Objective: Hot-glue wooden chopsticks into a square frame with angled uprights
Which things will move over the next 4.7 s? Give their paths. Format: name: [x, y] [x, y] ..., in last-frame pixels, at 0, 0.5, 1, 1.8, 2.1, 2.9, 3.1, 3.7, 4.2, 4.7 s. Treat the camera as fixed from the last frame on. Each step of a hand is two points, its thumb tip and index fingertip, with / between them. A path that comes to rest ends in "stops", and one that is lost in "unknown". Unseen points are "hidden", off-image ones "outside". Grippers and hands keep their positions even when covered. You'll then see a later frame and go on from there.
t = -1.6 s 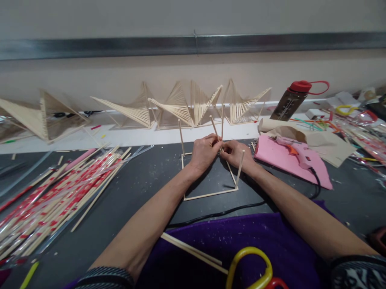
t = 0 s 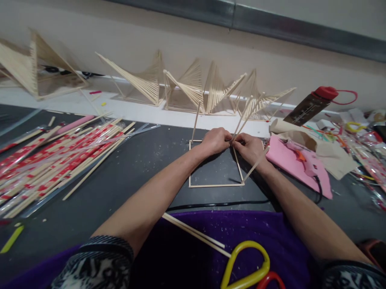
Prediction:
left hand: [228, 144]/[231, 143] [230, 143]/[230, 143] [230, 142]/[230, 143] [230, 142]/[230, 143] [230, 142]/[230, 142] [226, 144]/[228, 144] [224, 139]/[228, 140] [222, 134]/[228, 135] [223, 133]/[226, 132] [224, 141]/[226, 141]

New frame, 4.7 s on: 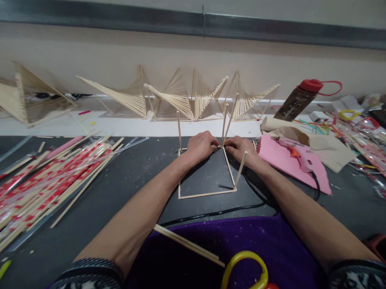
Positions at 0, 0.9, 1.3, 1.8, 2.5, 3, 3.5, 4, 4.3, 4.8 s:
V-shaped pair of wooden chopsticks: [227, 125] [226, 125] [227, 125] [226, 126] [224, 127] [225, 127] [226, 128] [227, 127] [228, 126] [234, 129]

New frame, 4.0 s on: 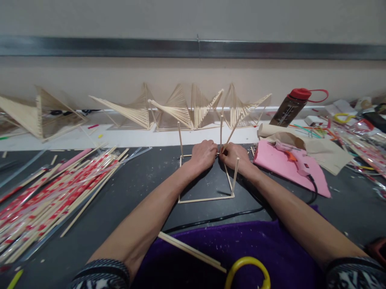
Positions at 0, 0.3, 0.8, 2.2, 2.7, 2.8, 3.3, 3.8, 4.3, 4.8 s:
V-shaped pair of wooden chopsticks: [226, 135] [226, 134] [232, 136] [226, 133] [224, 133] [223, 133] [220, 132] [212, 134] [229, 134] [230, 136]
left hand: [215, 151]/[214, 153] [216, 151]/[214, 153] [214, 152]/[212, 154] [216, 154]/[214, 155] [219, 157]/[217, 157] [220, 157]/[217, 156] [220, 153]/[218, 154] [221, 155]/[221, 156] [218, 154]/[219, 154] [214, 154]/[215, 155]

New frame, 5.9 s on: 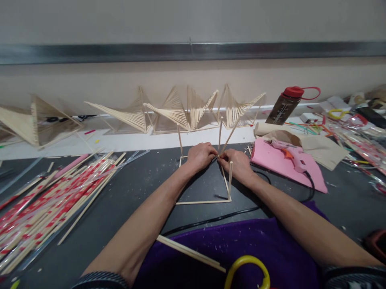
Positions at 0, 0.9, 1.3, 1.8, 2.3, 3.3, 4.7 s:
V-shaped pair of wooden chopsticks: [224, 137] [234, 143] [217, 136] [213, 133] [209, 134] [213, 135] [207, 139]
pink hot glue gun: [293, 153] [293, 153] [293, 153] [293, 153] [293, 153] [291, 151] [246, 139]
left hand: [213, 155]/[216, 157] [213, 154]/[214, 155] [212, 154]/[214, 155] [219, 154]/[218, 154] [222, 154]/[220, 156] [221, 154]/[220, 155] [218, 154]/[217, 155]
right hand: [221, 159]/[221, 160] [244, 151]/[238, 141] [221, 140]/[217, 140] [220, 140]/[216, 144] [236, 141]/[233, 142] [287, 157]/[298, 161] [246, 146]/[253, 147]

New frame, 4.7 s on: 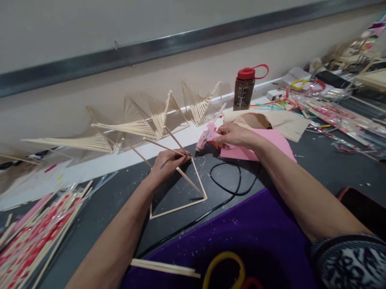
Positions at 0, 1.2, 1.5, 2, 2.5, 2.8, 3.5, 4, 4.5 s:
right hand: [212, 143]/[219, 142] [208, 146]/[210, 144] [209, 146]/[210, 143] [211, 146]/[212, 145] stops

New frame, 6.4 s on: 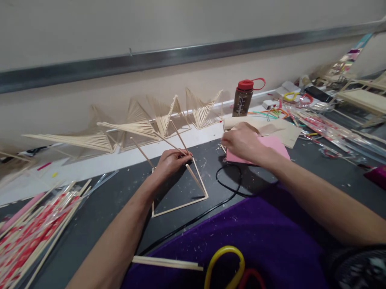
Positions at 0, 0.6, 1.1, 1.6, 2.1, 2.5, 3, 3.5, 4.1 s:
right hand: [224, 145]/[222, 148] [198, 154]/[192, 154] [196, 155]/[191, 156] [196, 163]/[198, 162] [197, 163]/[198, 164] stops

